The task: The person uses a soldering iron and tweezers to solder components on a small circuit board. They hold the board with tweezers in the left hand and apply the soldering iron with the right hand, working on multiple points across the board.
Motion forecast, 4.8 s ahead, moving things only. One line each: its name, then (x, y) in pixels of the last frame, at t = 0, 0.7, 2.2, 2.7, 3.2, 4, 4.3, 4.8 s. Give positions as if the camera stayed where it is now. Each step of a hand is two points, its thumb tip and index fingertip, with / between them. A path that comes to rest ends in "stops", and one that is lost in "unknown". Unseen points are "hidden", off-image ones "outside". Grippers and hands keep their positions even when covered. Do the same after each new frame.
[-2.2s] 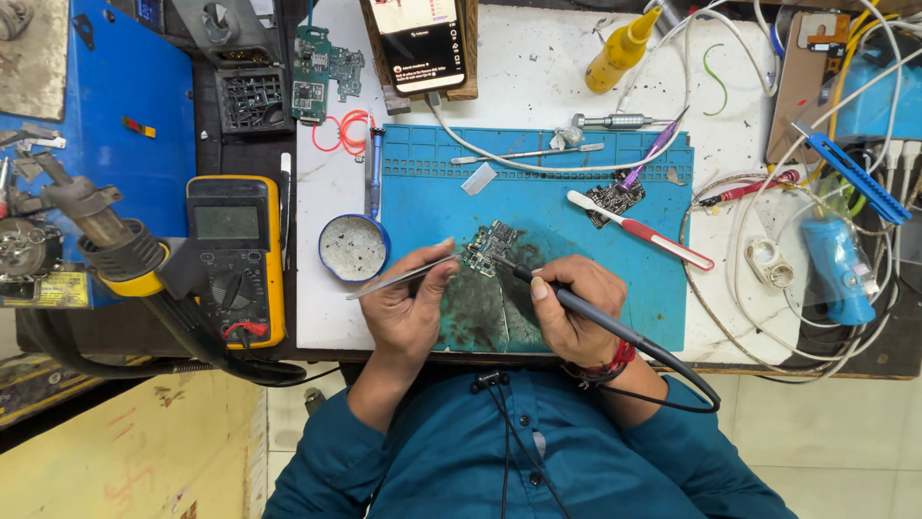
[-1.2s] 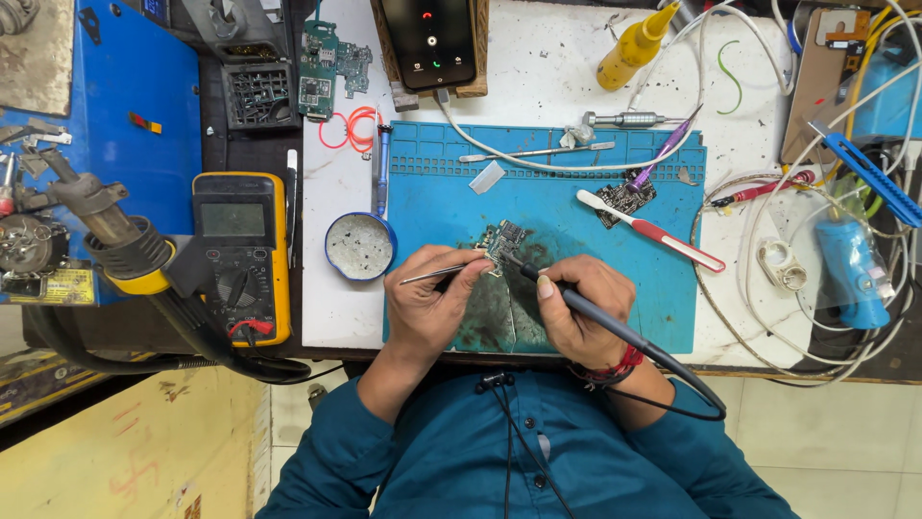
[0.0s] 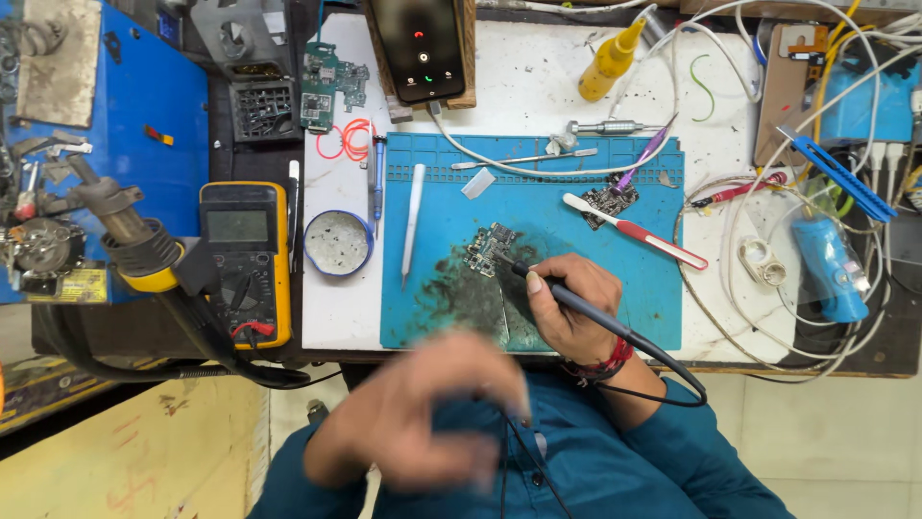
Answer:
left hand: (496, 444)/(516, 392) (397, 312)/(399, 293) unknown

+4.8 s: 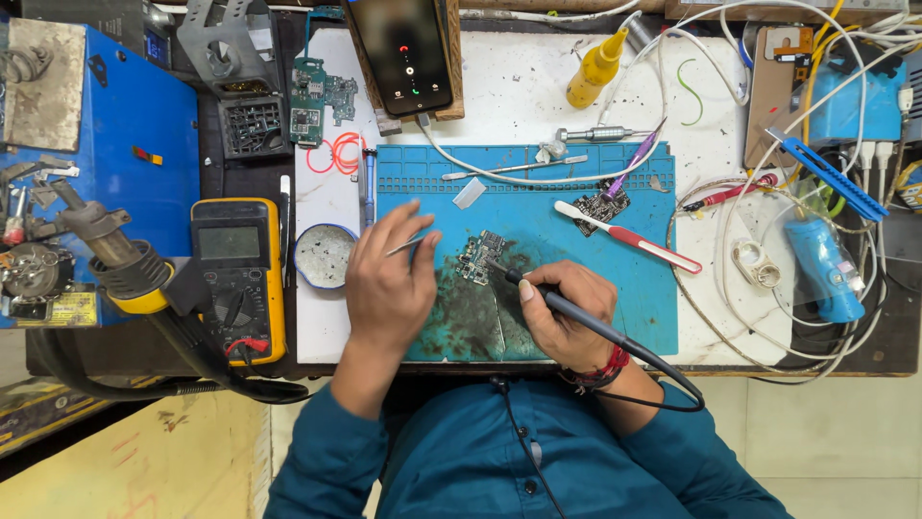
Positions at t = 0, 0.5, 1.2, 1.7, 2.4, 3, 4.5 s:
metal tweezers: (411, 242) (467, 134) (451, 201) (428, 232) (422, 256) stops
left hand: (435, 232)/(426, 218) (459, 154)/(438, 149) (453, 214)/(441, 206) (447, 234)/(440, 209) (459, 256)/(453, 249) stops

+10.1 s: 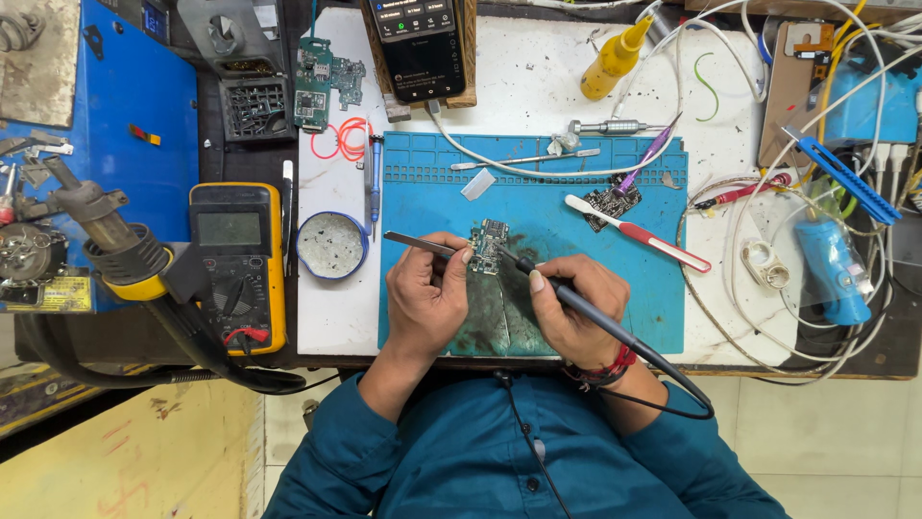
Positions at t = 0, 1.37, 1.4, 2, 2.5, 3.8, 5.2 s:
grey soldering iron: (576, 301) (578, 303) (578, 303) (581, 300) (542, 280) (559, 280) (567, 265)
metal tweezers: (429, 247) (429, 247) (429, 247) (425, 245) (444, 259) (404, 284) (427, 237)
left hand: (468, 249)/(462, 243) (467, 249)/(463, 243) (467, 249)/(463, 243) (451, 248)/(459, 252) (462, 266)/(476, 276) (428, 280)/(424, 258) (415, 259)/(410, 234)
right hand: (535, 273)/(543, 273) (538, 274)/(547, 276) (538, 274)/(547, 276) (544, 271)/(547, 258) (514, 253)/(515, 228) (510, 272)/(537, 228) (537, 251)/(561, 219)

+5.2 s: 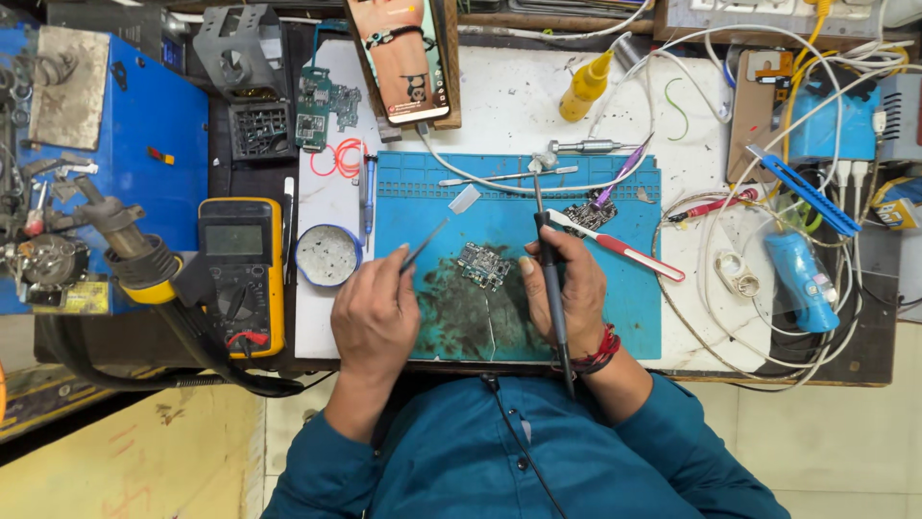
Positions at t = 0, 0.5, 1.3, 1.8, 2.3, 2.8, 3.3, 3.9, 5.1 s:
grey soldering iron: (550, 274) (541, 296) (559, 305) (561, 315) stops
metal tweezers: (419, 248) (382, 265) (423, 272) stops
left hand: (408, 269)/(403, 246) (398, 271)/(399, 256) (459, 270)/(455, 263) stops
right hand: (523, 262)/(545, 231) (505, 275)/(515, 251) (520, 284)/(526, 272) (522, 285)/(527, 291) stops

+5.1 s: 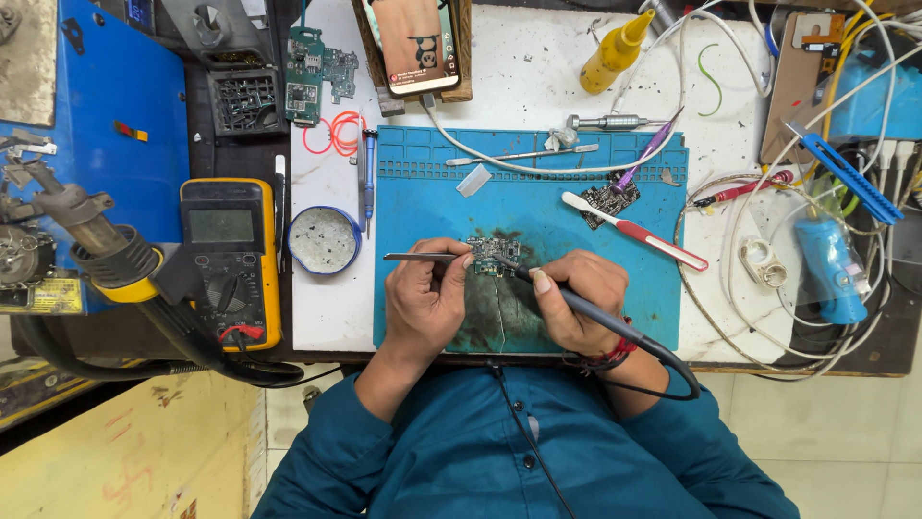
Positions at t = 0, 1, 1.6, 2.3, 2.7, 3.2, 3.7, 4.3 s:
grey soldering iron: (579, 303) (583, 293) (586, 283) (586, 288) (591, 289) (588, 289) (587, 292) (591, 307)
metal tweezers: (431, 257) (423, 243) (409, 258) stops
left hand: (468, 256)/(464, 249) (452, 248)/(452, 226) (417, 282)/(397, 259) outside (512, 387)/(491, 386) (514, 395)/(517, 376) (503, 398)/(504, 379) (495, 393)/(510, 383)
right hand: (539, 271)/(542, 276) (539, 259)/(544, 260) (542, 251)/(547, 250) (540, 255)/(545, 252) (545, 255)/(549, 252) (545, 256)/(549, 254) (541, 259)/(545, 257) (548, 273)/(555, 281)

